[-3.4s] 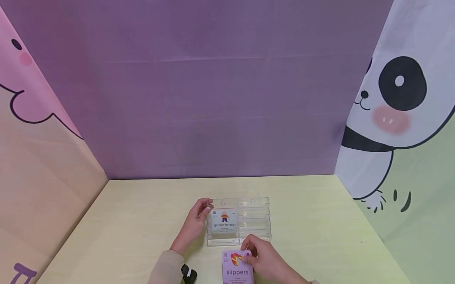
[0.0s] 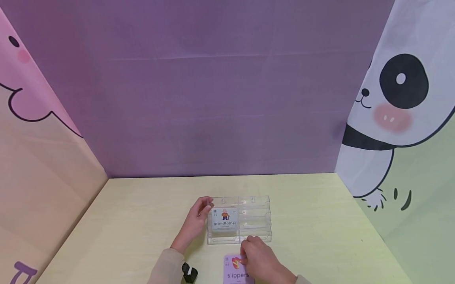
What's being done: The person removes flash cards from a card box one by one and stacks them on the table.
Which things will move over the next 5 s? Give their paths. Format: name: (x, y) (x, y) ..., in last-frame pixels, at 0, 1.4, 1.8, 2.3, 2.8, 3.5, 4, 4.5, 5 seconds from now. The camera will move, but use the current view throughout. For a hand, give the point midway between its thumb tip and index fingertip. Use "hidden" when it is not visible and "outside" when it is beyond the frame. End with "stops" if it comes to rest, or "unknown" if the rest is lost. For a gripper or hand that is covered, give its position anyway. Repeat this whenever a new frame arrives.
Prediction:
right hand: (236, 256) (233, 244) (233, 239) (232, 234) (233, 231) (232, 224) (233, 219) (232, 214) (231, 210)

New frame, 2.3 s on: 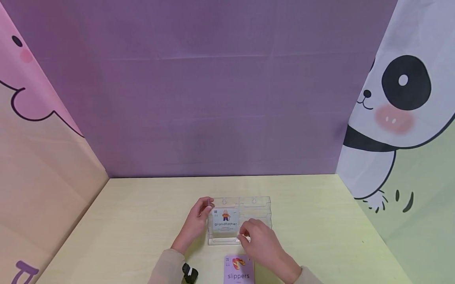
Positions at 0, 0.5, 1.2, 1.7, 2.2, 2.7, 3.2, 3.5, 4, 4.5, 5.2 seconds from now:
right hand: (233, 235) (233, 231) (233, 225) (233, 219) (233, 215) (232, 211) (230, 208) (230, 208) (228, 208) (226, 207) (225, 210)

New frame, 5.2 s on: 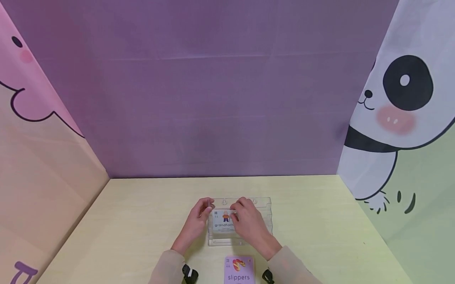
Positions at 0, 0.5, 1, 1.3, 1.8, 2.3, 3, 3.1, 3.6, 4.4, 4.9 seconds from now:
light blue grandfather flash card: (226, 221) (226, 221) (226, 220) (226, 220) (227, 219) (227, 215) (227, 212) (229, 211) (230, 211) (232, 214) (234, 215)
right hand: (225, 210) (225, 211) (225, 211) (225, 210) (225, 208) (225, 205) (227, 203) (227, 203) (229, 202) (232, 203) (233, 204)

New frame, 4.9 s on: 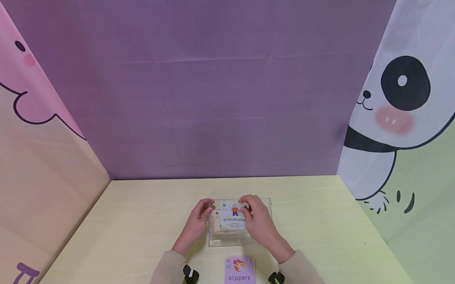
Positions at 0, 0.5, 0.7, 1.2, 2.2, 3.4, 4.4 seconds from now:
light blue grandfather flash card: (234, 215) (235, 218) (236, 219) (237, 220) (241, 228) (239, 240) (239, 245)
right hand: (233, 204) (234, 206) (235, 207) (236, 209) (240, 216) (239, 225) (237, 230)

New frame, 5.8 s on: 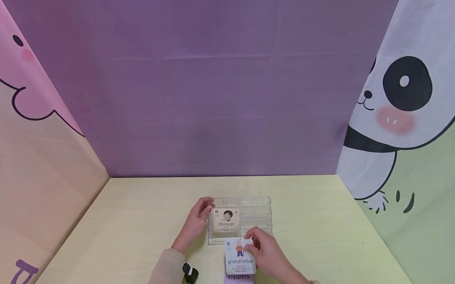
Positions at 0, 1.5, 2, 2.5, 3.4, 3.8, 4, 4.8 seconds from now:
light blue grandfather flash card: (240, 256) (240, 267) (239, 269) stops
right hand: (238, 240) (237, 250) (237, 253) stops

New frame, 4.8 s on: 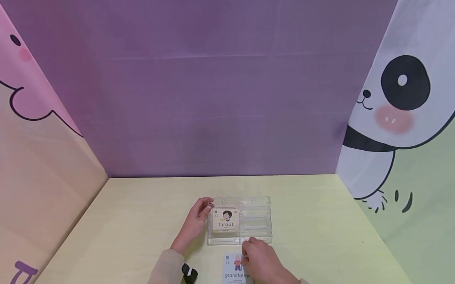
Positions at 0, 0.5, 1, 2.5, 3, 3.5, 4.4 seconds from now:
right hand: (237, 255) (235, 250) (236, 238) (232, 215) (230, 210) stops

